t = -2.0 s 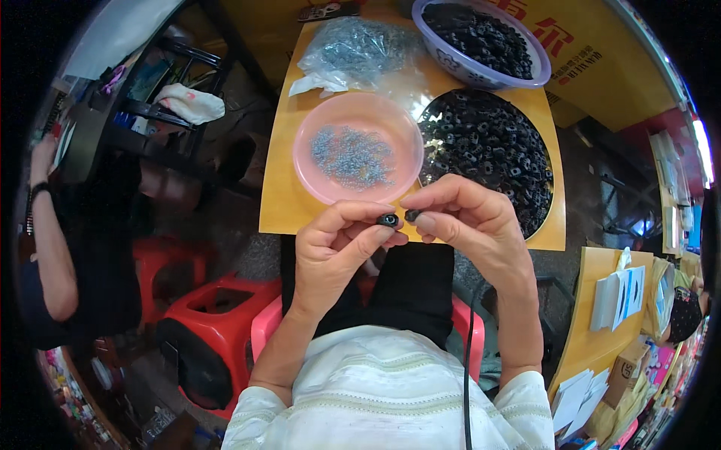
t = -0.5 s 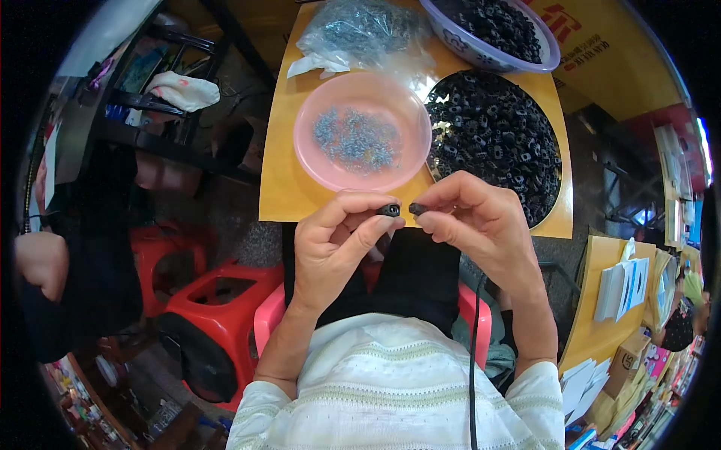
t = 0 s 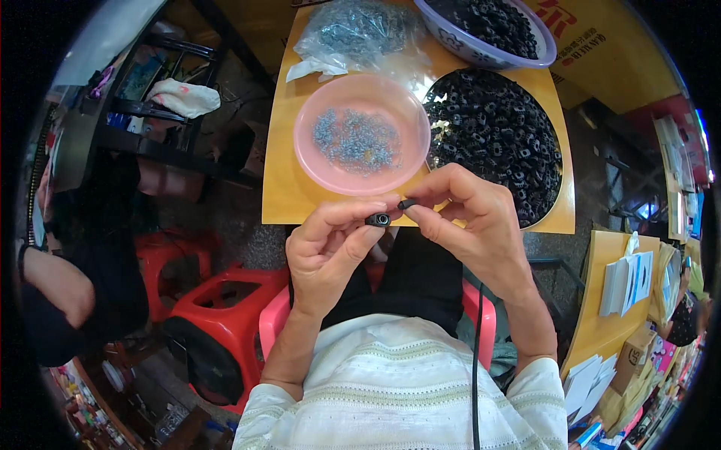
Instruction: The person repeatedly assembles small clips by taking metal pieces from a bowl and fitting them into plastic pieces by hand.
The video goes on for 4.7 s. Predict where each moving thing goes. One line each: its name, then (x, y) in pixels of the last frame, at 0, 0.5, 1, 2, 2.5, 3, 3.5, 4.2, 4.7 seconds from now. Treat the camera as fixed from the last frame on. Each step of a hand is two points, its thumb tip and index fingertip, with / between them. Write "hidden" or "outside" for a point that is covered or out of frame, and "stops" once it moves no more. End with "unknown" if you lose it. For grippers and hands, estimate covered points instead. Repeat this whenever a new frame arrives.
black plastic clip half with spring: (379, 219) (387, 217) (390, 215) (395, 193) (404, 206) hidden hidden hidden hidden
black plastic clip half: (407, 204) (401, 212) (400, 212) (399, 191) hidden hidden hidden hidden hidden
left hand: (373, 231)/(377, 203) (381, 227)/(381, 203) (384, 224)/(387, 201) (391, 200)/(396, 188) (399, 207)/(406, 203) (382, 203)/(397, 197) (375, 202)/(378, 182) (403, 201)/(412, 188) (399, 197)/(408, 181)
right hand: (415, 213)/(416, 199) (414, 214)/(406, 201) (415, 211)/(409, 202) (405, 213)/(402, 185) (414, 218)/(416, 205) (485, 59)/(486, 41) (459, 137)/(459, 124) (452, 154)/(456, 143) (437, 170)/(442, 147)

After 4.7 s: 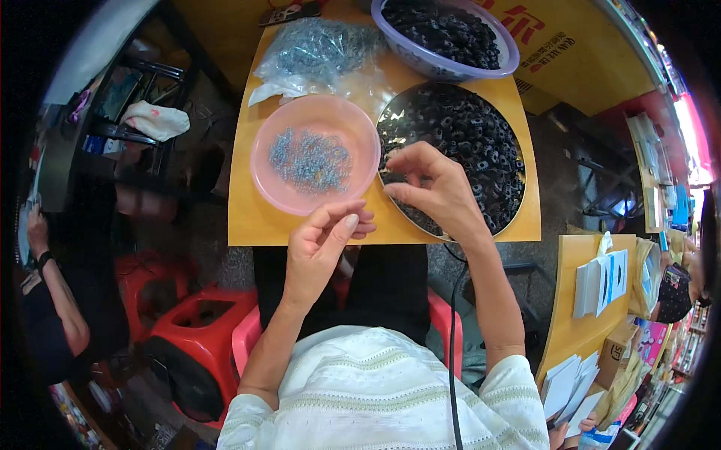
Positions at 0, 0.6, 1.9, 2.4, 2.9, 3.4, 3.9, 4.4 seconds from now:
black plastic clip half: hidden (333, 222) (324, 240) (329, 235) (326, 234) (351, 264) (355, 261) (357, 252)
small metal spring: hidden hidden (313, 238) (332, 234) (333, 232) (346, 248) (356, 261) (359, 252)
left hand: (351, 218)/(361, 202) (327, 229)/(330, 216) (324, 251)/(318, 226) (328, 248)/(325, 218) (329, 246)/(322, 224) (347, 268)/(350, 251) (355, 271)/(358, 256) (353, 262)/(362, 239)
right hand: (389, 189)/(394, 166) (367, 169)/(365, 161) (334, 236)/(327, 226) (350, 235)/(340, 225) (351, 235)/(342, 223) (356, 265)/(357, 243) (405, 165)/(407, 159) (403, 161)/(401, 154)

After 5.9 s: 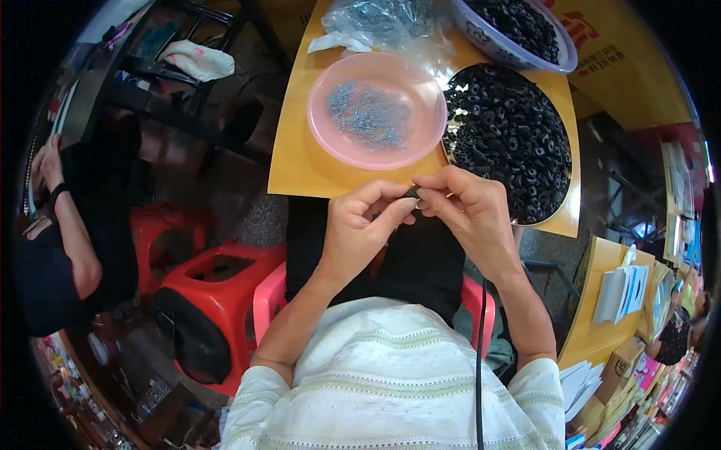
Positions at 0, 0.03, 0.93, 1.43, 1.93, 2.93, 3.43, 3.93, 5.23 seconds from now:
black plastic clip half: hidden hidden hidden hidden hidden hidden (431, 187) (390, 192) (417, 225)
left hand: (408, 203)/(410, 193) (409, 201)/(411, 193) (413, 196)/(425, 185) (412, 192)/(426, 193) (394, 192)/(407, 197) (420, 209)/(428, 177) (427, 198)/(419, 176) (394, 203)/(385, 184) (411, 231)/(416, 215)
right hand: (425, 195)/(421, 184) (425, 193)/(422, 183) (421, 212)/(424, 175) (423, 209)/(423, 174) (504, 42)/(503, 28) (473, 131)/(476, 113) (435, 202)/(442, 172) (415, 106)/(414, 99) (431, 236)/(436, 221)

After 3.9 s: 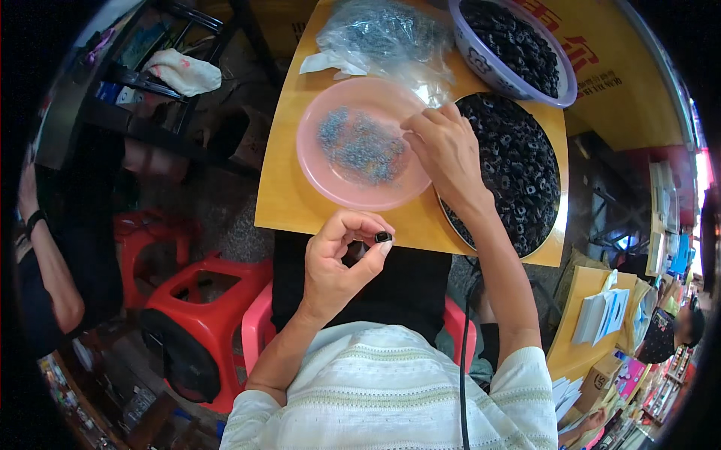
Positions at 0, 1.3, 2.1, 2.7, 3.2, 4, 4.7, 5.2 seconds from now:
black plastic clip half: (383, 236) (408, 271) (421, 283) (425, 253) (441, 258) (431, 255) (433, 238) (465, 175)
small metal spring: hidden hidden (423, 283) (428, 252) (443, 258) hidden hidden hidden
black plastic clip half: hidden hidden hidden (480, 211) (476, 250) (442, 254) (436, 235) hidden
left hand: (386, 247)/(378, 229) (402, 276)/(409, 264) (417, 292)/(424, 277) (419, 264)/(424, 243) (433, 269)/(437, 248) (426, 263)/(432, 247) (426, 243)/(430, 240) (404, 236)/(408, 229)
right hand: (410, 138)/(410, 131) (422, 285)/(428, 270) (442, 183)/(443, 174) (487, 218)/(477, 197) (478, 257)/(480, 239) (450, 256)/(449, 247) (429, 256)/(444, 234) (421, 259)/(430, 242)

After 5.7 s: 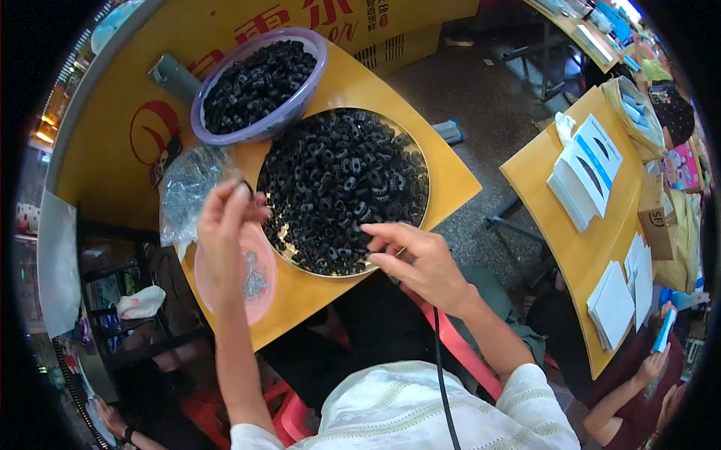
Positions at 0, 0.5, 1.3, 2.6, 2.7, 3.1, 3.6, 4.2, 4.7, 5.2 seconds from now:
left hand: (242, 189)/(245, 181) (214, 54)/(211, 53) (300, 256)/(313, 235) (330, 349)/(336, 327) (329, 340)/(340, 323) (340, 311)/(347, 300) (326, 315)/(331, 302) (333, 333)/(333, 320) (314, 325)/(314, 312) (309, 318)/(312, 305)
right hand: (376, 259)/(368, 230) (440, 239)/(433, 229) (477, 270)/(477, 270) (437, 325)/(448, 313) (439, 324)/(448, 311) (459, 279)/(464, 273) (467, 214)/(463, 205) (307, 276)/(304, 268) (295, 213)/(290, 205) (287, 197)/(289, 183)

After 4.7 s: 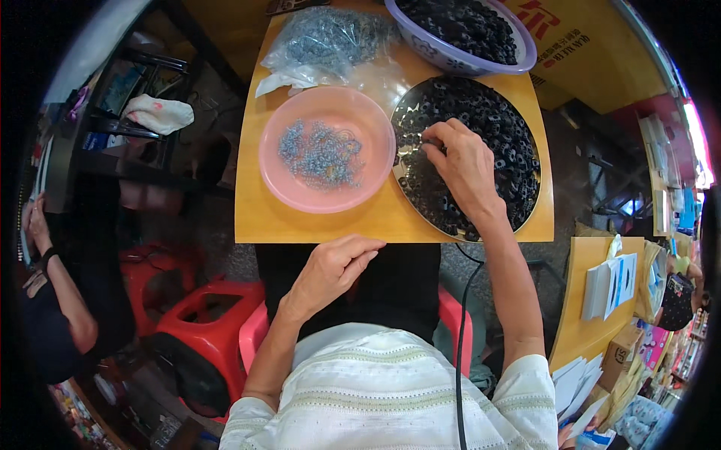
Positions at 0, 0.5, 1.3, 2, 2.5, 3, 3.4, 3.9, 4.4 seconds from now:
black plastic clip half: hidden hidden (362, 236) (355, 227) (354, 227) (371, 232) (380, 239) (388, 246) (385, 235)
small metal spring: hidden hidden hidden hidden (358, 214) (374, 231) (382, 239) (391, 246) (388, 235)
black plastic clip half: hidden hidden hidden hidden hidden hidden hidden (412, 162) (401, 230)
left hand: (370, 257)/(378, 244) (379, 249)/(388, 237) (365, 245)/(356, 230) (359, 238)/(354, 222) (350, 240)/(350, 219) (366, 244)/(367, 224) (376, 247)/(377, 233) (383, 255)/(385, 241) (379, 247)/(382, 227)
right hand: (432, 148)/(432, 138) (422, 128)/(434, 119) (381, 201)/(382, 191) (371, 141)/(369, 133) (365, 216)/(367, 208) (388, 236)/(386, 225) (428, 181)/(428, 172) (418, 166)/(415, 156) (410, 229)/(403, 214)

